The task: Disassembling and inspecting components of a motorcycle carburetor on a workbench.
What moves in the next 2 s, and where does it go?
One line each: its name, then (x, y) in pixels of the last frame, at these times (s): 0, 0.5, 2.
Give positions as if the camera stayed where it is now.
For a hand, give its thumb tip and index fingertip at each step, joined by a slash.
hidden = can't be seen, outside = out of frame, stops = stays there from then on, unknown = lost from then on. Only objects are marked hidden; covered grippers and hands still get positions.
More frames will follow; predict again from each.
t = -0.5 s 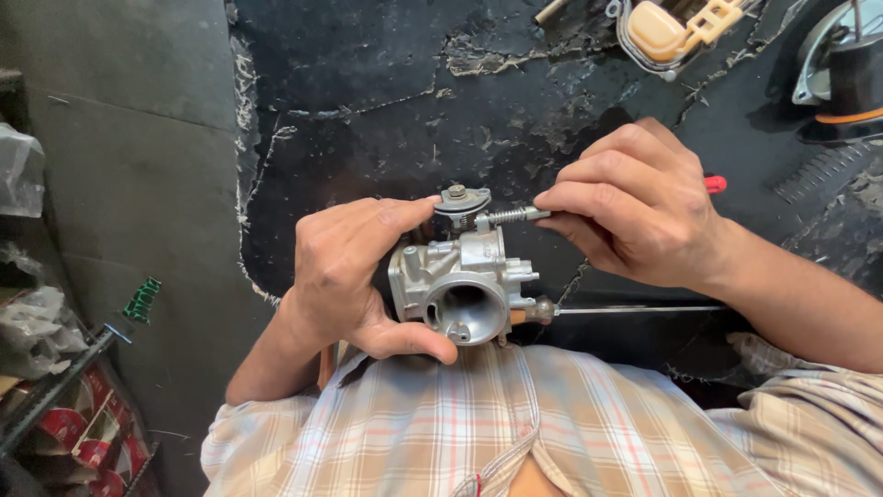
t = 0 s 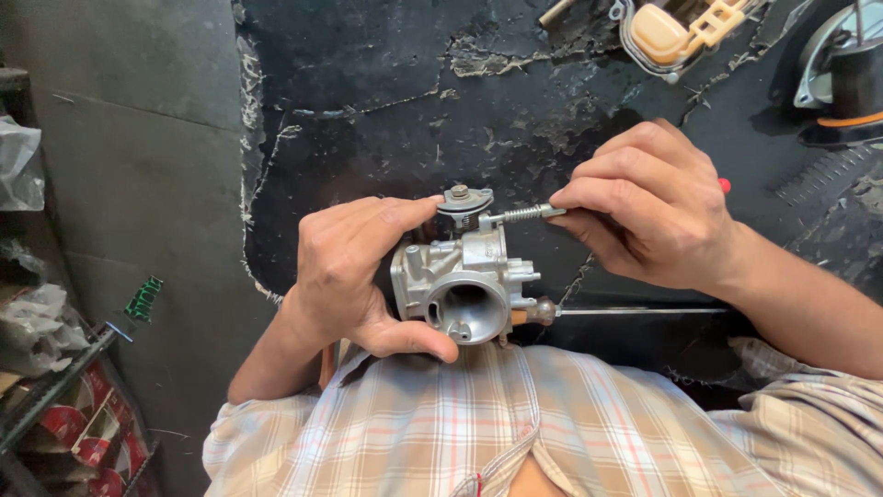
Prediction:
metal idle adjustment screw: (544, 211) (576, 201) (617, 168)
small coil spring: (520, 214) (554, 200) (498, 102)
left hand: (463, 356)/(430, 205) (485, 207)/(462, 129) (485, 106)/(469, 87)
right hand: (549, 214)/(564, 198) (580, 203)/(602, 188) (614, 176)/(644, 163)

